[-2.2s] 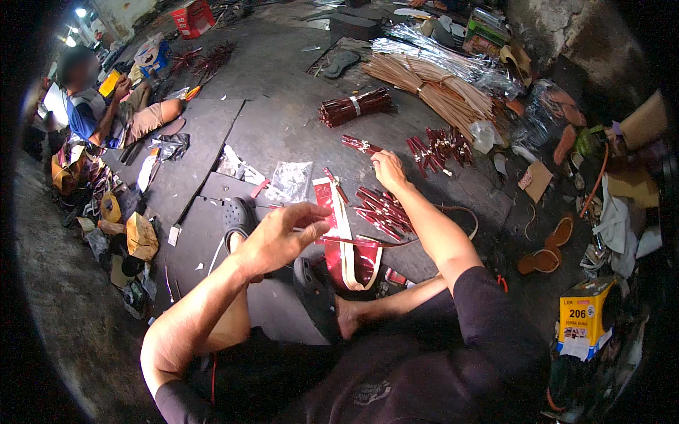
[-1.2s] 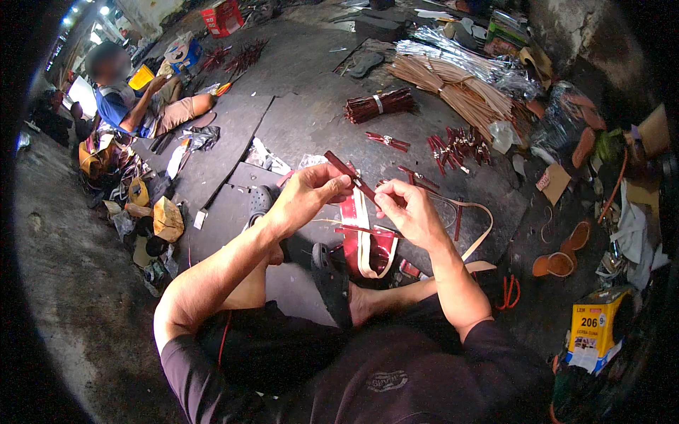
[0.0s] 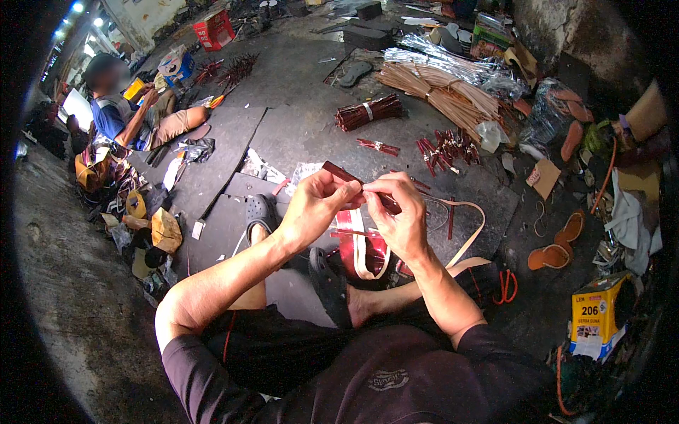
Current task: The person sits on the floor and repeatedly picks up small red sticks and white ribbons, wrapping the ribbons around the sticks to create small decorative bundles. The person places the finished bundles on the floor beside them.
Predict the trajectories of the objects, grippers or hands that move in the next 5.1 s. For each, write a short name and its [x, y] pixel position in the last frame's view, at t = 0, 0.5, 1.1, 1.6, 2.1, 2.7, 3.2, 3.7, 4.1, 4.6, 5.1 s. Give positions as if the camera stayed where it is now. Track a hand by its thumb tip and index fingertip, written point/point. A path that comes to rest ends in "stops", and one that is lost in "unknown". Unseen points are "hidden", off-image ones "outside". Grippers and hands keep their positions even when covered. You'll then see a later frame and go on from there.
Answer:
dark red strap with metal buckle: [360, 185] [362, 191] [400, 171] hidden hidden hidden hidden hidden hidden hidden hidden
dark red strap with metal buckle: hidden hidden hidden [382, 149] [354, 168] [357, 182] [356, 199] hidden hidden hidden hidden
dark red strap with metal buckle: hidden hidden hidden hidden hidden [379, 139] [379, 139] [379, 139] [375, 138] [366, 148] [424, 188]
left hand: [355, 183]/[353, 188] [357, 187]/[353, 190] [339, 187]/[342, 180] [335, 205]/[338, 202] [332, 186]/[335, 182] [346, 178]/[347, 183] [354, 204]/[349, 197] [341, 215]/[345, 209] [333, 222]/[341, 212] [333, 164]/[341, 169] [364, 181]/[364, 183]
right hand: [369, 196]/[371, 186] [370, 197]/[371, 191] [408, 180]/[409, 178] [393, 156]/[393, 154] [377, 181]/[376, 184] [371, 191]/[373, 180] [367, 208]/[366, 205] [393, 162]/[395, 156] [391, 148]/[393, 146] [386, 172]/[386, 163] [382, 188]/[380, 184]

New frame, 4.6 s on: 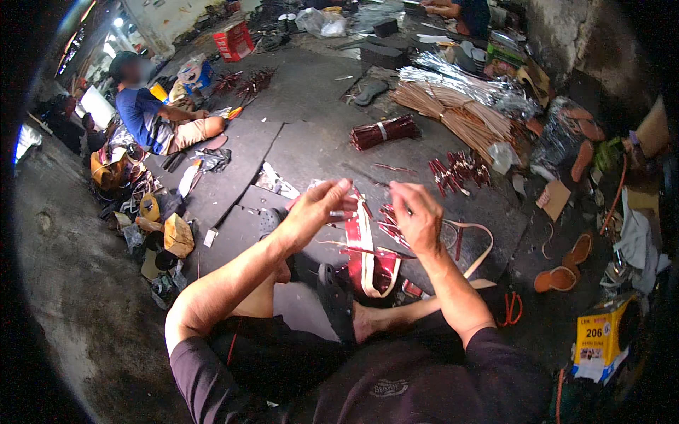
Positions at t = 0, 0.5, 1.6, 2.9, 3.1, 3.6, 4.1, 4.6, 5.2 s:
dark red strap with metal buckle: [371, 178] [421, 220] hidden hidden hidden hidden hidden hidden hidden
dark red strap with metal buckle: [395, 169] [395, 169] [394, 169] [412, 205] hidden hidden hidden hidden hidden
dark red strap with metal buckle: [362, 199] [362, 199] [362, 199] [362, 199] [362, 199] [360, 201] [353, 191] [371, 210] [373, 209]
left hand: [345, 185]/[353, 189] [373, 204]/[374, 205] [345, 220]/[347, 213] [355, 225]/[355, 212] [341, 218]/[340, 208] [326, 227]/[320, 217] [332, 205]/[334, 199] [356, 197]/[363, 203] [363, 202]/[375, 205]
right hand: [396, 194]/[396, 185] [390, 210]/[389, 207] [403, 173]/[404, 168] [424, 219]/[426, 208] [437, 220]/[440, 214] [367, 209]/[369, 209] [366, 214]/[365, 210] [378, 223]/[384, 213] [380, 223]/[387, 214]

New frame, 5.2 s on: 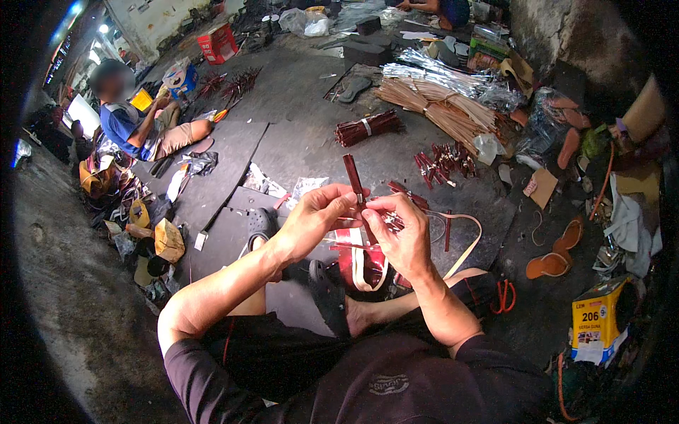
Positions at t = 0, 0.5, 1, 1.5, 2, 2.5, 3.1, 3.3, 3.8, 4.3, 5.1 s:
dark red strap with metal buckle: [360, 199] [362, 201] [363, 203] [356, 203] [359, 204] [358, 208] [344, 202] [346, 204] [409, 188] hidden hidden
left hand: [350, 195]/[362, 197] [350, 196]/[361, 194] [355, 199]/[362, 200] [354, 200]/[358, 205] [358, 204]/[358, 202] [350, 208]/[347, 205] [338, 197]/[342, 197] [335, 196]/[344, 198] [333, 214]/[337, 209] [334, 225]/[337, 219] [335, 221]/[335, 216]
right hand: [368, 214]/[374, 205] [380, 208]/[383, 199] [372, 212]/[377, 203] [367, 214]/[371, 204] [368, 207]/[367, 204] [359, 218]/[362, 215] [367, 205]/[353, 204] [363, 211]/[354, 209] [418, 193]/[415, 191] [379, 226]/[399, 186] [423, 178]/[425, 178]

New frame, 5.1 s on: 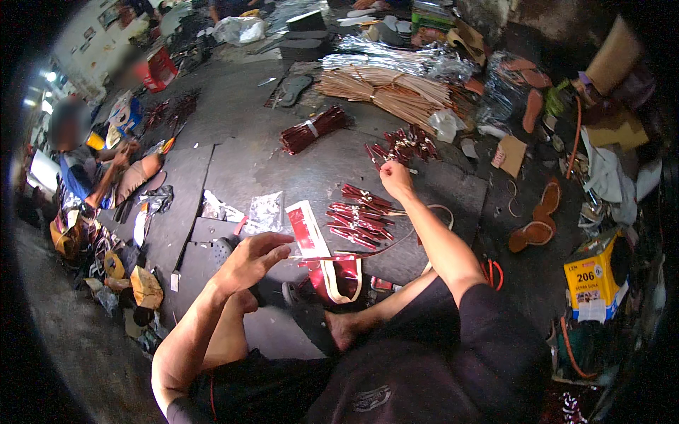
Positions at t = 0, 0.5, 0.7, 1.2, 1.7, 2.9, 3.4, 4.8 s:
dark red strap with metal buckle: [377, 162] [290, 227] [290, 230] [289, 235] [302, 228] [362, 175] stops
dark red strap with metal buckle: hidden hidden hidden hidden hidden [308, 214] [295, 227] [368, 166]
left hand: [288, 250]/[289, 241] [277, 215]/[295, 211] [274, 218]/[296, 218] [292, 232]/[296, 232] [288, 241]/[286, 235] [279, 223]/[287, 214] [276, 217]/[288, 214] [301, 260]/[303, 247]
right hand: [379, 171]/[380, 170] [330, 237]/[327, 231] [331, 237]/[328, 231] [304, 239]/[309, 232] [332, 233]/[329, 231] [349, 224]/[342, 222] [321, 238]/[320, 223] [388, 169]/[392, 166]

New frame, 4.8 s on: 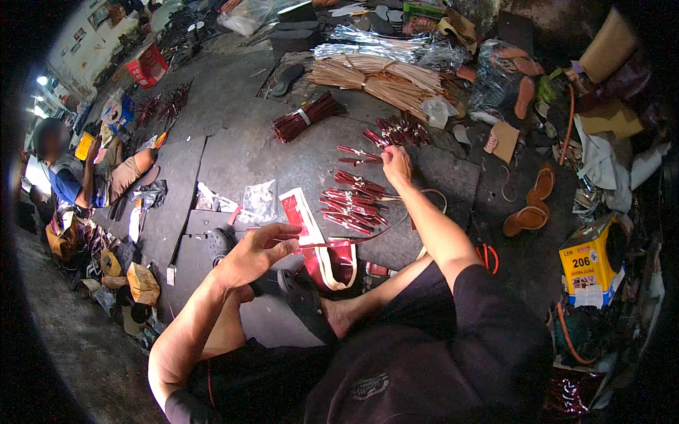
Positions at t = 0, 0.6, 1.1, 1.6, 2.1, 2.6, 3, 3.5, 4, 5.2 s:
dark red strap with metal buckle: hidden [338, 162] [299, 212] [358, 163] hidden hidden hidden hidden hidden hidden
dark red strap with metal buckle: hidden hidden hidden hidden [365, 145] [297, 207] [297, 215] [307, 206] [317, 200] [365, 147]
left hand: [296, 244]/[298, 232] [291, 229]/[294, 219] [286, 211]/[295, 211] [296, 253]/[300, 240] [294, 237]/[296, 228] [277, 202]/[289, 197] [294, 218]/[292, 211] [266, 212]/[276, 199] [261, 208]/[280, 200] [252, 210]/[260, 202]
right hand: [381, 155]/[385, 152] [358, 176]/[357, 177] [337, 228]/[334, 223] [372, 163]/[377, 160] [375, 156]/[378, 154] [317, 221]/[321, 199] [304, 225]/[305, 212] [352, 204]/[339, 201] [369, 192]/[358, 187] [383, 159]/[382, 157]

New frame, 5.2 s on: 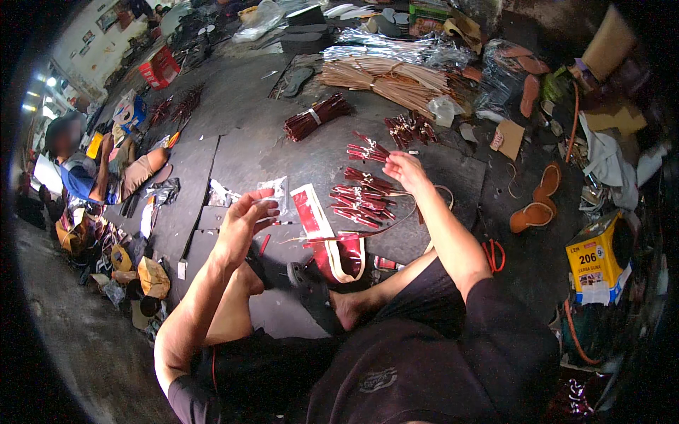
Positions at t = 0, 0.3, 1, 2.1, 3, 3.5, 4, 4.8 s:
dark red strap with metal buckle: hidden [404, 143] [318, 177] [306, 200] [307, 198] [305, 199] [304, 201] [310, 203]
left hand: [266, 200]/[273, 193] [271, 207]/[276, 203] [291, 196]/[299, 191] [291, 196]/[310, 196] [309, 206]/[312, 191] [307, 211]/[306, 202] stops
right hand: [392, 157]/[391, 155] [400, 148]/[404, 148] [359, 188]/[357, 195] [317, 210]/[316, 200] [315, 204]/[317, 196] [316, 208]/[309, 196] [314, 208]/[315, 200] [311, 205]/[315, 204]

